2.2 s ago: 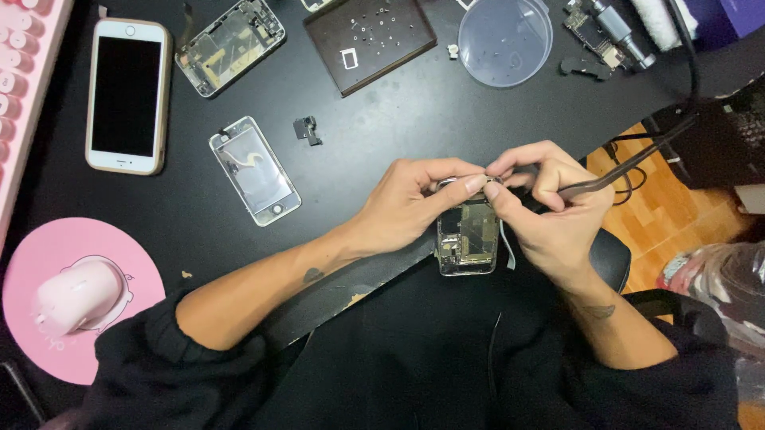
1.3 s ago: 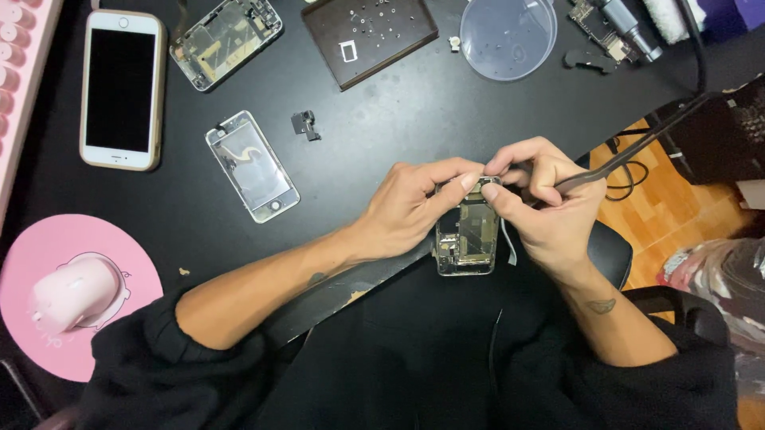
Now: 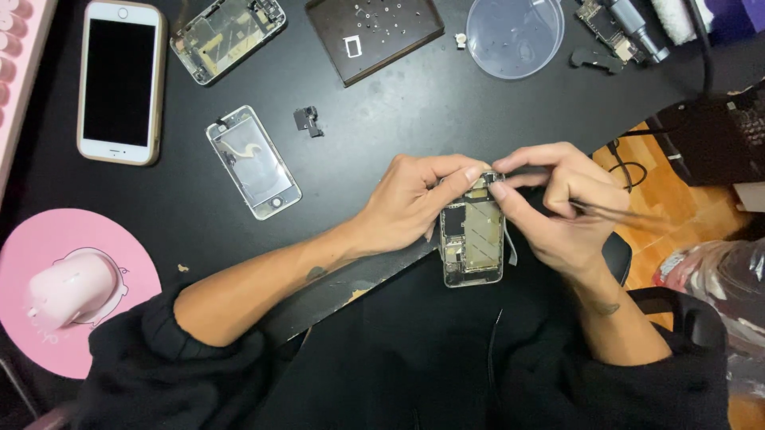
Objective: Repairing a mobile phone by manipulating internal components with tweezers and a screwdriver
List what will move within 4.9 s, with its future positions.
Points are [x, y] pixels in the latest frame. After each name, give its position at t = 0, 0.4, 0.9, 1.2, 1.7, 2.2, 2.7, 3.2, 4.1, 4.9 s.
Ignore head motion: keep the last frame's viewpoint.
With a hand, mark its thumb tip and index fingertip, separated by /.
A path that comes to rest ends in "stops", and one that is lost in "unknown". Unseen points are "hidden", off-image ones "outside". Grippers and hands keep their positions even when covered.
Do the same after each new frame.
opened phone chassis with yellowish interior: [472, 232] [471, 232] [464, 219] [432, 198] [419, 192] [437, 171] [444, 178] [443, 180] [444, 181] [479, 172]
metal tweezers: [604, 213] [562, 246] [551, 240] [672, 1] outside hidden hidden hidden hidden outside
gray precision screwdriver: [632, 21] [632, 21] [632, 21] [632, 21] [632, 21] [632, 21] [632, 21] [632, 21] [635, 14] [617, 52]
left hand: [473, 173]/[495, 180] [472, 161]/[469, 202] [471, 148]/[473, 186] [471, 133]/[473, 138] [466, 150]/[450, 145] [461, 198]/[473, 118] [476, 211]/[482, 116] [390, 14]/outside [434, 242]/[429, 149] [482, 207]/[465, 149]
right hand: [497, 183]/[571, 227] [494, 171]/[554, 223] [513, 152]/[538, 203] [588, 21]/[645, 62] outside/[553, 2] outside outside outside [612, 4]/outside [588, 46]/[599, 39]

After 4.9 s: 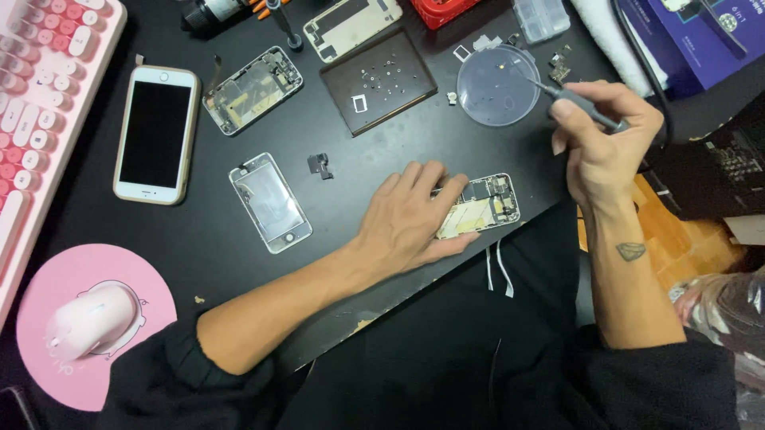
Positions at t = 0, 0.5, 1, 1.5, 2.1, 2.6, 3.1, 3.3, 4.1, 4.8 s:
gray precision screwdriver: [580, 106] [538, 110] [543, 114] [523, 163] [523, 162] [518, 165] [522, 180] [522, 209] [538, 209] [543, 212]
left hand: [475, 238]/[456, 186] [476, 235]/[459, 184] [472, 205]/[461, 165] [469, 191]/[461, 172] [463, 183]/[454, 183] [458, 185]/[449, 185] [470, 189]/[438, 193] [472, 187]/[443, 200] [475, 199]/[460, 198] [476, 204]/[466, 200]
right hand: [557, 101]/[566, 94] [513, 108]/[522, 102] [515, 113]/[525, 107] [498, 179]/[505, 159] [500, 176]/[507, 158] [492, 178]/[499, 163] [490, 191]/[497, 177] [490, 209]/[499, 195] [511, 211]/[520, 201] [515, 215]/[525, 205]

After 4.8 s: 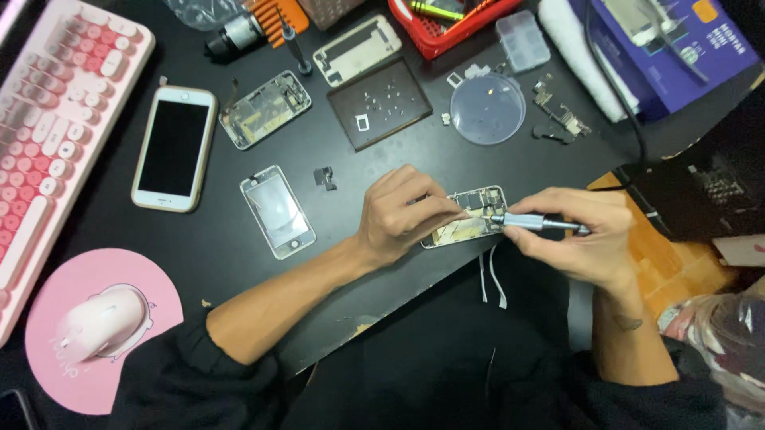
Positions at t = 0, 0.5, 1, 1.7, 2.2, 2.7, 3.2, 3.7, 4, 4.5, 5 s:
gray precision screwdriver: [530, 222] [520, 225] [524, 219] [522, 229] [528, 229] [523, 216] [508, 208] [494, 204] [484, 200] [476, 194] [475, 190]
left hand: [466, 212]/[457, 208] [463, 219]/[458, 218] [471, 217]/[462, 212] [473, 223]/[465, 220] [479, 230]/[468, 215] [470, 257]/[481, 177] [467, 249]/[478, 176] [467, 247]/[479, 171] [463, 247]/[468, 159] [470, 249]/[467, 136] [468, 250]/[463, 134]
right hand: [502, 223]/[510, 213] [495, 227]/[501, 216] [497, 223]/[504, 211] [496, 230]/[501, 223] [507, 226]/[509, 220] [507, 217]/[502, 206] [493, 214]/[491, 200] [482, 220]/[500, 209] [466, 210]/[464, 202] [477, 211]/[469, 191] [463, 204]/[461, 178]

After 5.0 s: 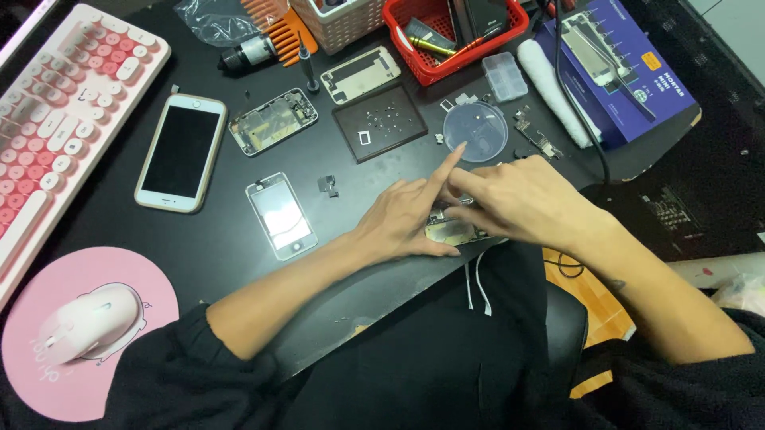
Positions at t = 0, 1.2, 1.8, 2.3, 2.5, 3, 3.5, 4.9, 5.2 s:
gray precision screwdriver: [469, 201] [471, 204] [476, 207] [471, 202] [473, 206] [469, 202] [470, 202] [494, 194] [490, 188]
right hand: [458, 213]/[457, 190] [482, 223]/[464, 203] [486, 223]/[473, 208] [469, 218]/[471, 208] [474, 226]/[471, 212] [466, 212]/[462, 195] [468, 219]/[466, 197] [465, 216]/[486, 208] [478, 209]/[473, 190]

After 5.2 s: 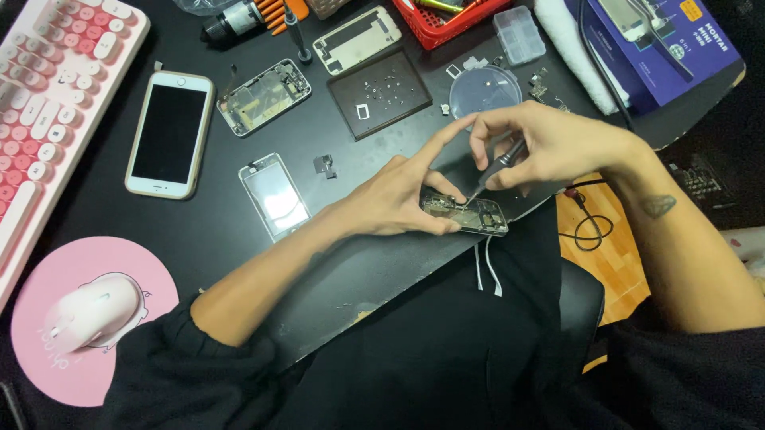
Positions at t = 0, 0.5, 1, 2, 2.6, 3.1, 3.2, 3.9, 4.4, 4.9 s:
opened phone chassis with yellowish interior: [460, 214] [464, 217] [466, 214] [465, 230] stops
gray precision screwdriver: [500, 165] [491, 157] [507, 152] [506, 174] [499, 175] [497, 174] [497, 175] [492, 176] stops
left hand: [457, 228]/[469, 120] [462, 236]/[485, 171] [454, 223]/[488, 190] [459, 215]/[474, 210] [463, 215]/[458, 220] [462, 214]/[454, 223] [460, 211]/[455, 222] [459, 212]/[454, 223] stops
right hand: [486, 188]/[481, 167] [482, 181]/[484, 160] [496, 181]/[500, 152] [491, 197]/[497, 170] [487, 197]/[491, 172] [486, 197]/[487, 172] [484, 197]/[486, 172] [478, 201]/[479, 175] [475, 203]/[464, 175] [467, 202]/[468, 171]

